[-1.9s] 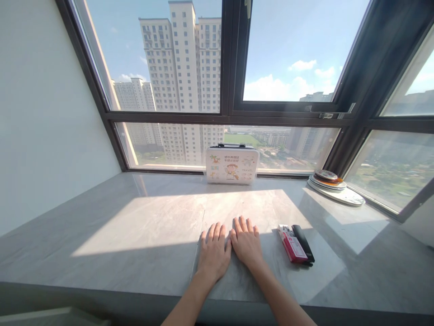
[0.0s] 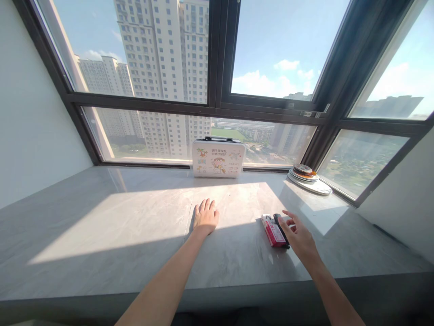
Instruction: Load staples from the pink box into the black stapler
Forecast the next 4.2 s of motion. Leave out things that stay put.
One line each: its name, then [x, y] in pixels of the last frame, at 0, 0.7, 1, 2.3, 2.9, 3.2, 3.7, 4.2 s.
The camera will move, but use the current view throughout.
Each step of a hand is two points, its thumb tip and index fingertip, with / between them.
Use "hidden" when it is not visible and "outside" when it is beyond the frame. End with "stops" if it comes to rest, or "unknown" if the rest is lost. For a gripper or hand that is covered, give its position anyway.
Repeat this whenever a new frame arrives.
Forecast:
black stapler: [281, 230] [242, 234] [252, 241] [224, 249] [239, 236] [241, 236] stops
pink staple box: [277, 235] [226, 242] [243, 280] [243, 280] [243, 280] [242, 285] [242, 274] [224, 269]
small white box: [269, 220] [227, 222] [231, 219] stops
left hand: [217, 211]/[216, 201] [232, 234]/[224, 224] [214, 231]/[210, 224] [232, 270]/[233, 245] [223, 267]/[224, 253] [220, 266]/[222, 254] [219, 266]/[219, 255] [218, 265]/[219, 251]
right hand: [281, 220]/[283, 214] [242, 232]/[240, 237] [254, 239]/[251, 239] [223, 237]/[223, 232] [260, 239]/[260, 245] [235, 249]/[239, 257] [249, 247]/[249, 255] [221, 238]/[221, 239]

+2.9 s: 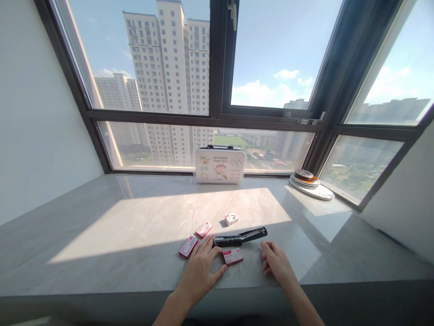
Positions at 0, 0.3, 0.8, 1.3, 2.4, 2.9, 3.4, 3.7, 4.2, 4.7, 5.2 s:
black stapler: [239, 238] [241, 239] [241, 239] [243, 239] [240, 241] [240, 241] [240, 241] [240, 240] [222, 239] [232, 239] [233, 240]
pink staple box: [233, 256] [232, 264] [236, 262] [222, 261] [232, 257] [234, 257] [231, 259] [231, 258] [232, 258] [209, 255] [193, 248]
left hand: [224, 268]/[225, 254] [221, 267]/[223, 255] [220, 267]/[220, 257] [219, 266]/[221, 253] [216, 256]/[213, 260] [220, 252]/[220, 261] [224, 255]/[224, 256] [225, 253]/[226, 249] [225, 256]/[223, 252] [212, 258]/[207, 257] [200, 253]/[201, 230]
right hand: [260, 242]/[261, 248] [236, 251]/[240, 260] [249, 250]/[250, 257] [222, 240]/[222, 242] [245, 247]/[250, 258] [248, 249]/[256, 263] [245, 251]/[254, 262] [257, 236]/[257, 233] [220, 242]/[225, 235] [231, 242]/[235, 237] [232, 243]/[237, 238]

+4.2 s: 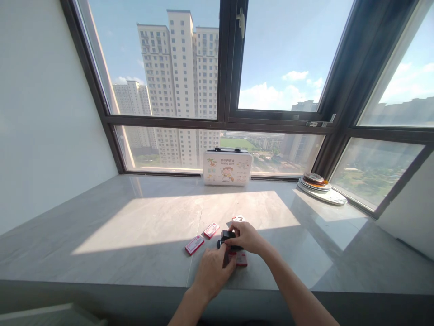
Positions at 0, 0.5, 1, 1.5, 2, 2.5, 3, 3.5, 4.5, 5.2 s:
black stapler: [229, 240] [239, 241] [240, 241] [257, 247] [273, 257] [216, 243] [191, 236] stops
pink staple box: [239, 259] [217, 255] [202, 247] hidden hidden hidden hidden hidden hidden hidden
slim pink staple box: [211, 230] [211, 230] [211, 230] [219, 225] hidden hidden hidden hidden hidden hidden
small white box: [238, 219] [238, 219] [238, 219] [238, 219] [239, 223] [209, 230] [185, 224] [184, 225] hidden hidden
left hand: [233, 257]/[231, 252] [220, 258]/[215, 257] [209, 252]/[210, 230] [228, 241]/[228, 222] [241, 234]/[243, 222] [209, 243]/[213, 230] [184, 236]/[189, 224] [183, 236]/[188, 224] [234, 237]/[228, 223] [233, 238]/[229, 224]
right hand: [228, 243]/[233, 237] [238, 243]/[243, 238] [240, 244]/[244, 239] [252, 239]/[256, 239] [265, 242]/[277, 256] [216, 236]/[213, 239] [191, 230]/[190, 235] [191, 230]/[189, 236] [240, 241]/[242, 228] [239, 239]/[241, 226]

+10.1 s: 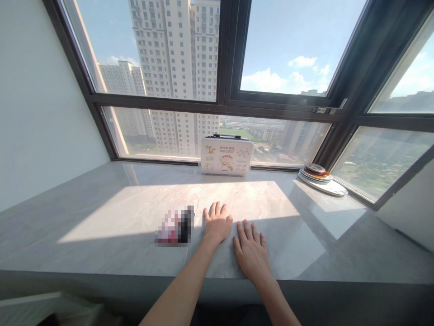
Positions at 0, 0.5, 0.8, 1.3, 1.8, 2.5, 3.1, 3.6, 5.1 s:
black stapler: [185, 225] [185, 225] [185, 225] [185, 225] [197, 227] [229, 224] [234, 224] stops
pink staple box: hidden hidden hidden hidden hidden hidden [193, 244] [235, 245] [235, 248]
left hand: [231, 216]/[228, 204] [230, 220]/[228, 208] [232, 227]/[230, 214] [232, 238]/[231, 222] [216, 261]/[224, 268] [216, 247]/[217, 229] [190, 251]/[197, 237] [220, 251]/[223, 235] [214, 230]/[211, 219]

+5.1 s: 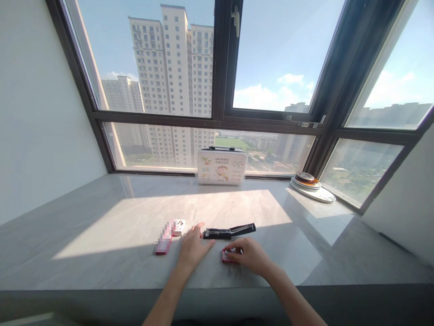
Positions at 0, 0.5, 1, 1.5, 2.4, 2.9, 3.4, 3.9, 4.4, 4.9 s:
black stapler: [230, 233] [232, 237] [231, 237] [231, 237] [232, 237] [232, 237] [234, 239] [220, 237] [239, 241] [239, 248]
pink staple box: [231, 256] [225, 257] [225, 257] [225, 257] [225, 257] [225, 257] [225, 257] [225, 257] [220, 256] [215, 256]
left hand: [211, 240]/[208, 229] [216, 247]/[214, 242] [215, 247]/[214, 240] [214, 242]/[215, 243] [214, 241]/[214, 237] [214, 244]/[213, 238] [216, 248]/[214, 239] [216, 247]/[215, 239] [217, 271]/[240, 263] [214, 269]/[215, 234]
right hand: [230, 256]/[228, 252] [216, 240]/[212, 240] [217, 237]/[215, 238] [221, 235]/[222, 243] [220, 236]/[222, 239] [221, 238]/[224, 242] [247, 241]/[249, 248] [218, 237]/[222, 233] [235, 235]/[242, 234] [241, 245]/[238, 244]

